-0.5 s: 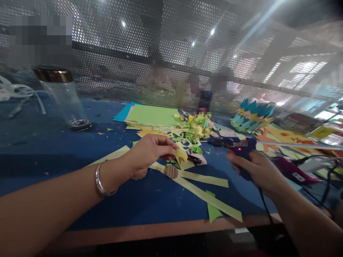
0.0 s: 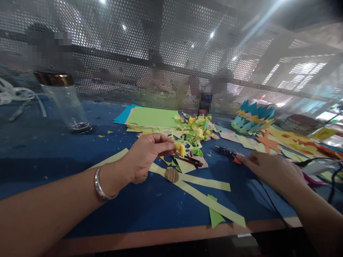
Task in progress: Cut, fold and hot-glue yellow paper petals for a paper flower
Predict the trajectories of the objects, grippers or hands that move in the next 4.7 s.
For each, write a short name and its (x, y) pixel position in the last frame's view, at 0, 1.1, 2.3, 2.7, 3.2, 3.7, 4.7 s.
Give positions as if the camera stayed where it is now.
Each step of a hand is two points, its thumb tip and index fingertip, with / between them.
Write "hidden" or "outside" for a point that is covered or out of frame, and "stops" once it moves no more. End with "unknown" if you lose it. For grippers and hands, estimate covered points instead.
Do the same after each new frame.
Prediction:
small folded yellow paper petal: (180, 149) (180, 148) (170, 159) (170, 159) (170, 159) (170, 159) hidden
dark red thread snips: (190, 161) hidden (186, 157) (185, 156) (187, 141) (185, 143) (185, 144)
pale yellow paper sheet: (113, 158) (113, 158) (111, 171) (111, 168) (137, 151) (159, 154) (164, 155)
left hand: (176, 145)/(175, 145) (182, 149)/(176, 153) (130, 158)/(129, 148) (125, 154)/(119, 150) (154, 140)/(156, 133) (170, 141)/(168, 141) (173, 144)/(172, 143)
right hand: (239, 155)/(253, 168) (184, 150)/(188, 160) (188, 152)/(191, 156) (189, 160)/(190, 161) (190, 149)/(192, 150) (185, 145)/(186, 150) (184, 148)/(185, 149)

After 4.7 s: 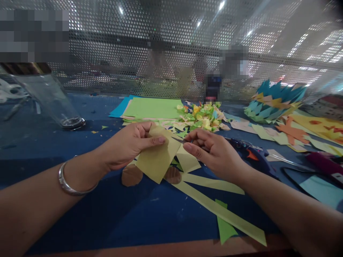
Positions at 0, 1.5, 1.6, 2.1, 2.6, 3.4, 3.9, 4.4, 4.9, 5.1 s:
pale yellow paper sheet: (158, 155) (161, 161) (161, 162) (161, 165) (162, 168) (163, 173) (164, 175) (164, 176) (167, 177) (165, 185)
left hand: (170, 141)/(169, 139) (174, 144)/(175, 146) (174, 144)/(175, 146) (174, 146)/(174, 150) (176, 147)/(176, 152) (177, 151)/(178, 155) (178, 153)/(177, 157) (177, 152)/(177, 158) (176, 148)/(172, 157) (176, 149)/(172, 158)
right hand: (184, 145)/(186, 146) (185, 145)/(188, 149) (184, 146)/(187, 149) (185, 147)/(188, 151) (183, 148)/(187, 151) (183, 149)/(187, 153) stops

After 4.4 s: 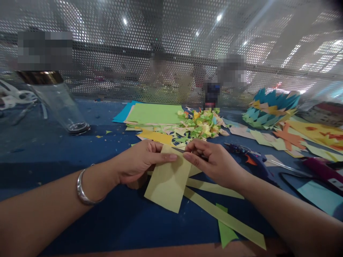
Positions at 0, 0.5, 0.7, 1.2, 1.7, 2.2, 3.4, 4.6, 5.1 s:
dark red thread snips: (184, 150) (185, 151) (184, 151) (185, 151) (184, 153) (184, 153) (183, 156) (201, 141) (195, 149)
pale yellow paper sheet: (169, 179) (171, 181) (169, 187) (167, 189) (167, 188) (164, 189) (160, 198) (127, 182) (127, 182)
left hand: (180, 157)/(179, 162) (179, 153)/(175, 162) (179, 154)/(175, 162) (178, 156)/(174, 163) (179, 156)/(176, 163) (179, 158)/(174, 165) (182, 167)/(174, 175) (176, 154)/(175, 156) (183, 139)/(178, 141)
right hand: (184, 155)/(188, 159) (185, 155)/(189, 159) (185, 155)/(189, 160) (184, 157)/(188, 162) (184, 157)/(188, 161) (183, 157)/(187, 161) (182, 161)/(185, 165) (194, 138)/(200, 143) (190, 152)/(196, 151)

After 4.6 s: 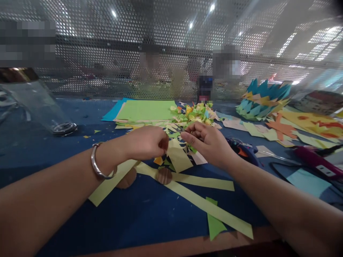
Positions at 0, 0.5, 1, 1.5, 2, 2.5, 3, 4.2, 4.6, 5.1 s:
dark red thread snips: (189, 137) (185, 146) (185, 149) hidden hidden hidden hidden hidden hidden hidden
thin sliver of yellow paper: hidden hidden (164, 136) (169, 147) (172, 137) (173, 145) (171, 143) (174, 141) stops
left hand: (164, 151)/(164, 154) (170, 135)/(166, 138) (167, 125)/(166, 131) (174, 136)/(174, 141) (173, 132)/(169, 137) (177, 139)/(170, 148) (174, 138)/(169, 136) (179, 151)/(172, 138) (176, 151)/(173, 136) (178, 151)/(173, 140)
right hand: (181, 134)/(188, 139) (180, 148)/(187, 147) (181, 146)/(183, 142) (172, 155)/(168, 157) (173, 156)/(165, 154) (177, 158)/(170, 157) (178, 151)/(174, 151) (177, 140)/(182, 135) (176, 143)/(182, 137) (177, 140)/(181, 137)

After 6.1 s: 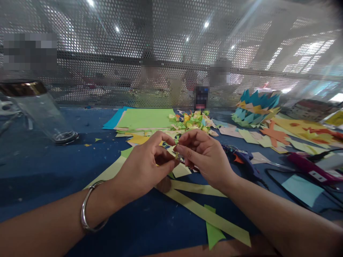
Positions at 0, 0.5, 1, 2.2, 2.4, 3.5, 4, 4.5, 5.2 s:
thin sliver of yellow paper: (176, 151) (175, 151) (174, 149) (175, 133) (156, 131) (156, 133) (153, 133) (146, 128) (158, 144)
thin blue stick tool: hidden hidden hidden hidden hidden hidden (168, 169) (171, 158) (176, 140)
left hand: (179, 160)/(175, 147) (180, 159)/(173, 146) (177, 154)/(169, 142) (163, 134)/(158, 132) (155, 128)/(151, 127) (153, 129)/(147, 127) (155, 130)/(149, 129) (154, 131)/(149, 128) (165, 143)/(162, 138)
right hand: (177, 149)/(182, 144) (176, 150)/(182, 144) (178, 146)/(178, 146) (194, 133)/(195, 134) (196, 146)/(198, 148) (164, 143)/(167, 145) (172, 166)/(177, 168) (181, 166)/(184, 166) (187, 144)/(184, 141)

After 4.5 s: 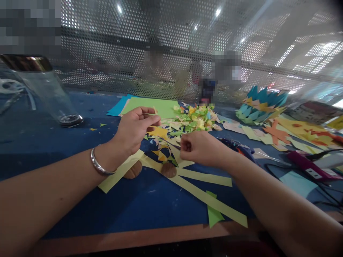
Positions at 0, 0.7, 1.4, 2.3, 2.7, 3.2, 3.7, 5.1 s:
thin sliver of yellow paper: (153, 114) (164, 131) (168, 140) (172, 143) (174, 138) (174, 139) (176, 140) (177, 133)
thin blue stick tool: (176, 145) (182, 128) (180, 131) (181, 135) (182, 135) (182, 136) (182, 140) (183, 133)
left hand: (162, 117)/(157, 114) (171, 130)/(168, 126) (177, 126)/(175, 133) (176, 137)/(174, 138) (178, 139)/(178, 131) (178, 133)/(177, 135) (178, 142)/(176, 135) (176, 134)/(175, 128)
right hand: (185, 154)/(188, 154) (194, 132)/(190, 129) (193, 134)/(188, 133) (190, 138)/(188, 139) (189, 139)/(189, 140) (189, 139)/(190, 143) (186, 142)/(188, 145) (191, 136)/(193, 140)

